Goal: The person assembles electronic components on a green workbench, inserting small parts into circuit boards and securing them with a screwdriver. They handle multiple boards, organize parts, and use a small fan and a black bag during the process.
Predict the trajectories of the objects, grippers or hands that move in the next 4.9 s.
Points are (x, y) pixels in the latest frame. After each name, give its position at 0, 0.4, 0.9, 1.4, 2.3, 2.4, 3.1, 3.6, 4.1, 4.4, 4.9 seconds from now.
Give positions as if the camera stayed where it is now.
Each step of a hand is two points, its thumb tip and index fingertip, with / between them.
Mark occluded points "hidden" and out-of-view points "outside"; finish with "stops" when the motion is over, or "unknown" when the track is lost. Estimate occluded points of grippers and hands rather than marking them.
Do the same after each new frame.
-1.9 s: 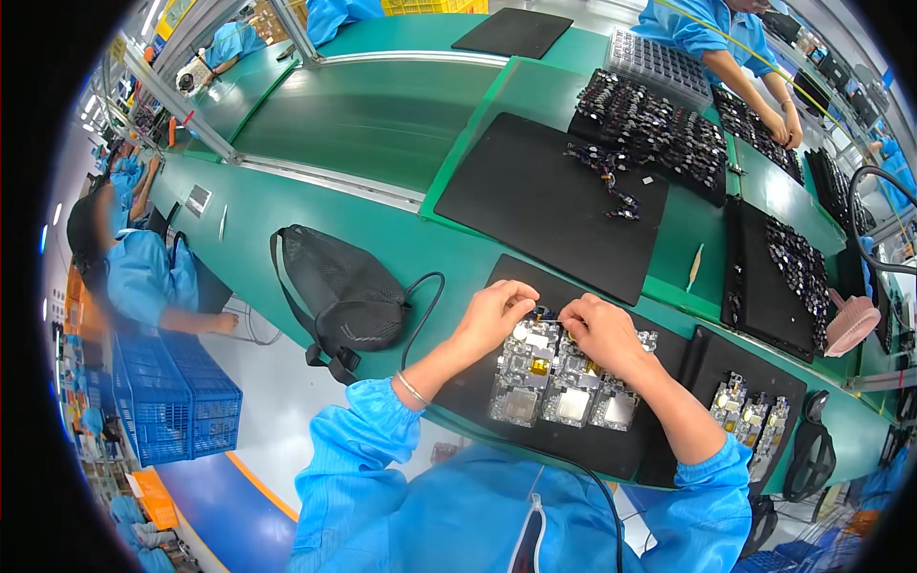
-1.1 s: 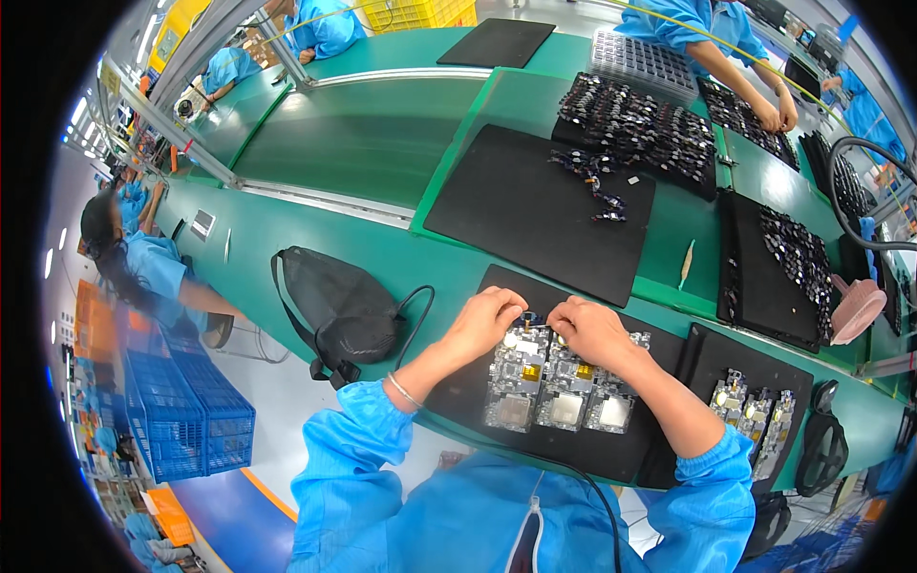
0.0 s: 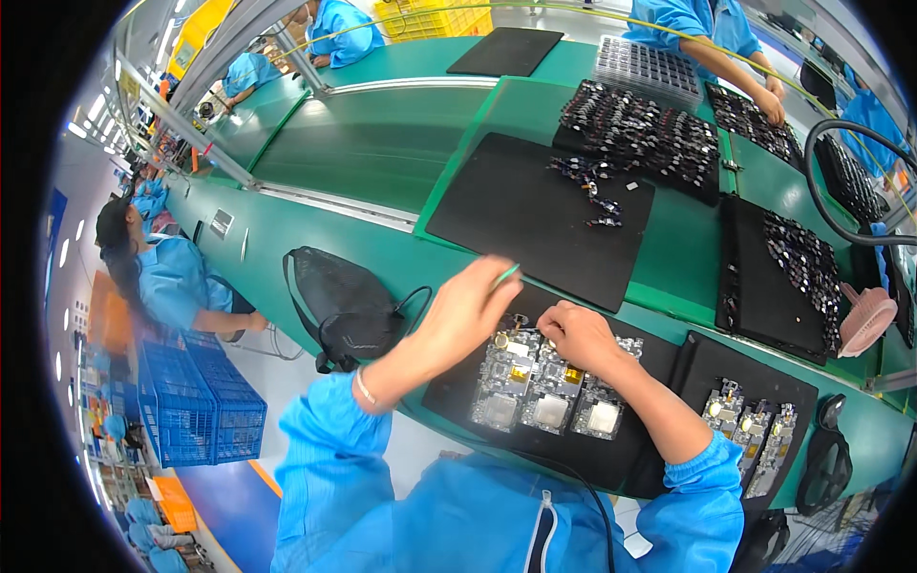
green plastic pry tool: (506, 275) (501, 310) (501, 320) (500, 321) (497, 350) (499, 351) (507, 343) (509, 337) (509, 339) (509, 343) (494, 352)
left hand: (514, 287)/(511, 273) (511, 320)/(512, 306) (512, 325)/(510, 313) (510, 326)/(509, 314) (496, 358)/(496, 344) (500, 360)/(498, 346) (503, 354)/(502, 344) (497, 361)/(504, 349) (495, 365)/(503, 352) (501, 353)/(499, 345) (516, 373)/(495, 324)

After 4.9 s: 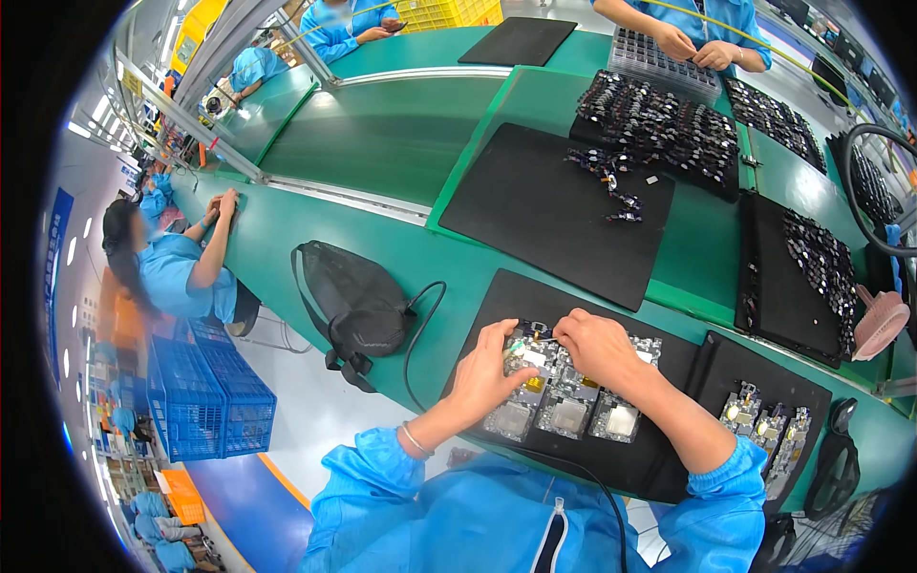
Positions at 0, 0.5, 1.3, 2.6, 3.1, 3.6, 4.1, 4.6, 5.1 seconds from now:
green plastic pry tool: (510, 351) (500, 335) (515, 352) (515, 352) (514, 351) (513, 350) (516, 351) (510, 351) (518, 345)
left hand: (531, 371)/(510, 320) (522, 357)/(501, 312) (528, 368)/(518, 340) (532, 367)/(521, 339) (530, 364)/(518, 340) (530, 364)/(518, 340) (528, 365)/(519, 342) (516, 362)/(504, 344) (515, 355)/(511, 344)
right hand: (565, 337)/(563, 337) (561, 333)/(561, 332) (577, 355)/(570, 342) (569, 387)/(561, 354) (564, 353)/(566, 345) (564, 348)/(565, 344) (563, 348)/(563, 345) (561, 350)/(562, 349) (556, 348)/(557, 347)

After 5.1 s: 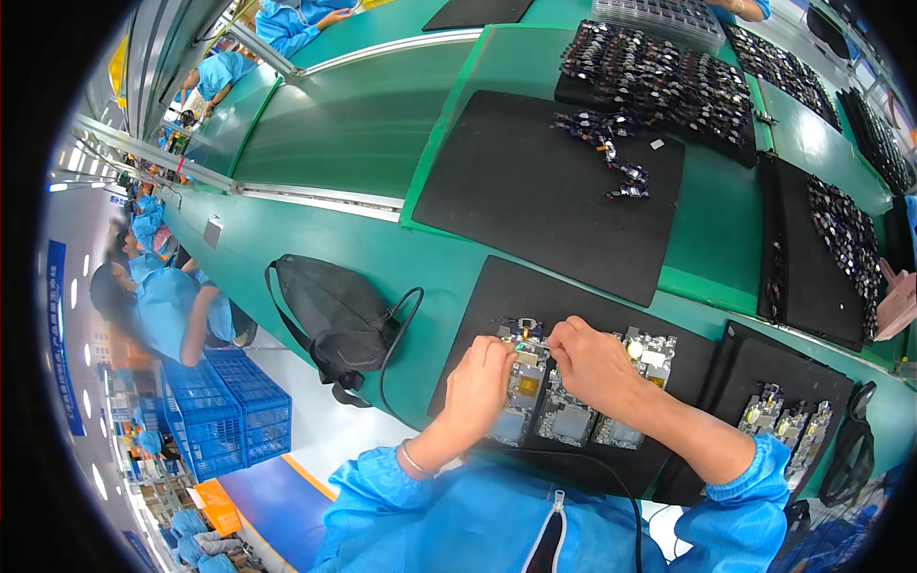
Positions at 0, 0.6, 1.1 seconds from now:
green plastic pry tool: (516, 348) (514, 338) (614, 189)
left hand: (513, 359)/(507, 348) (508, 360)/(509, 352) (616, 209)/(609, 190)
right hand: (558, 349)/(559, 347) (552, 346)/(554, 342) (608, 384)/(612, 371)

